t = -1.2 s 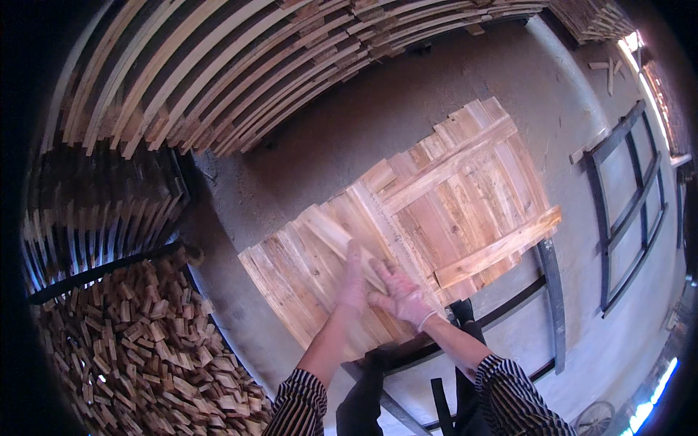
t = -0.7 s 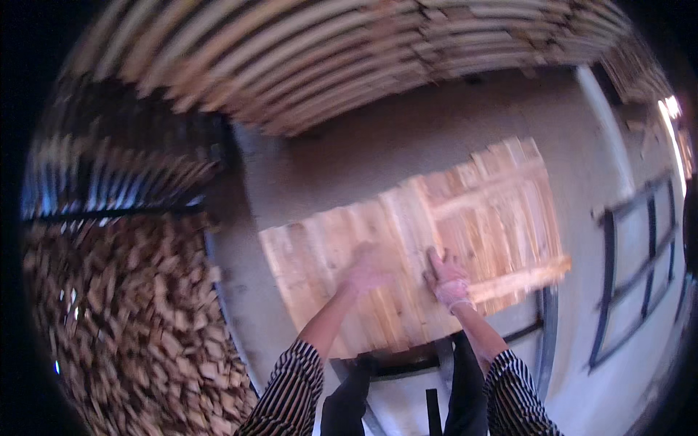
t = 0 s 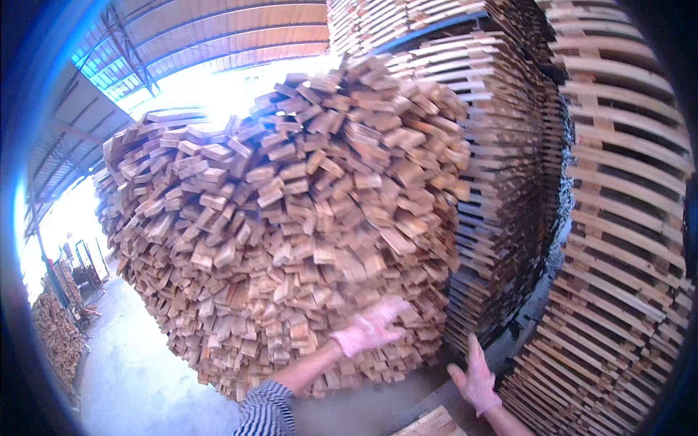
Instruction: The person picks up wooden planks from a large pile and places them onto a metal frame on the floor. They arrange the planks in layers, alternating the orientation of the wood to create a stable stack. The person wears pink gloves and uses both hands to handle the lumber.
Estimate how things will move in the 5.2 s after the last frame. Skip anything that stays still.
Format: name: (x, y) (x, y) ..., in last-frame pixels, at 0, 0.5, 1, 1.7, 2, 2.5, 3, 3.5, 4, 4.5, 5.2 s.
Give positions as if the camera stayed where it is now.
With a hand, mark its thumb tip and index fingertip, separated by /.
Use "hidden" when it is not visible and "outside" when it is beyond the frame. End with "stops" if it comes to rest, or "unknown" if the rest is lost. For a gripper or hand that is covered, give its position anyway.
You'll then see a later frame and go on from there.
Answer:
bundle of wooden planks: hidden hidden (284, 84) (268, 115) (218, 130) (213, 146) (257, 159) (321, 248) (433, 423) outside outside
left hand: (402, 332)/(406, 304) (270, 140)/(252, 113) (278, 133)/(259, 107) (262, 96)/(302, 104) (216, 131)/(244, 124) (207, 148)/(233, 138) (242, 143)/(265, 140) (312, 282)/(325, 275) outside outside outside
right hand: (452, 370)/(476, 336) (286, 108)/(286, 69) (302, 86)/(301, 71) (284, 159)/(285, 129) (253, 100)/(279, 70) (271, 92)/(272, 71) (288, 129)/(332, 136) (350, 352)/(387, 294) outside outside outside

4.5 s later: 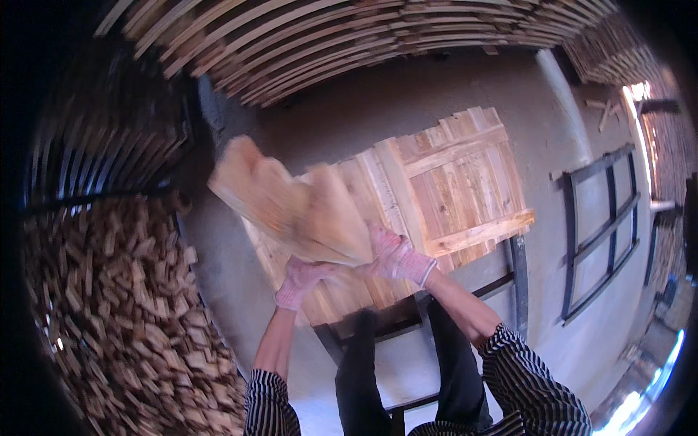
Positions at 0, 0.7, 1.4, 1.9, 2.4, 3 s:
bundle of wooden planks: (297, 209) (386, 216) (395, 201) (416, 195) (423, 193) (447, 187)
left hand: (338, 266)/(334, 247) (349, 218)/(361, 212) (372, 216)/(377, 210) (394, 204)/(401, 206) (413, 200)/(418, 200) (443, 182)/(446, 188)
right hand: (357, 270)/(364, 224) (409, 244)/(416, 217) (418, 219)/(435, 195) (436, 213)/(442, 189) (445, 204)/(455, 179) (464, 204)/(471, 180)

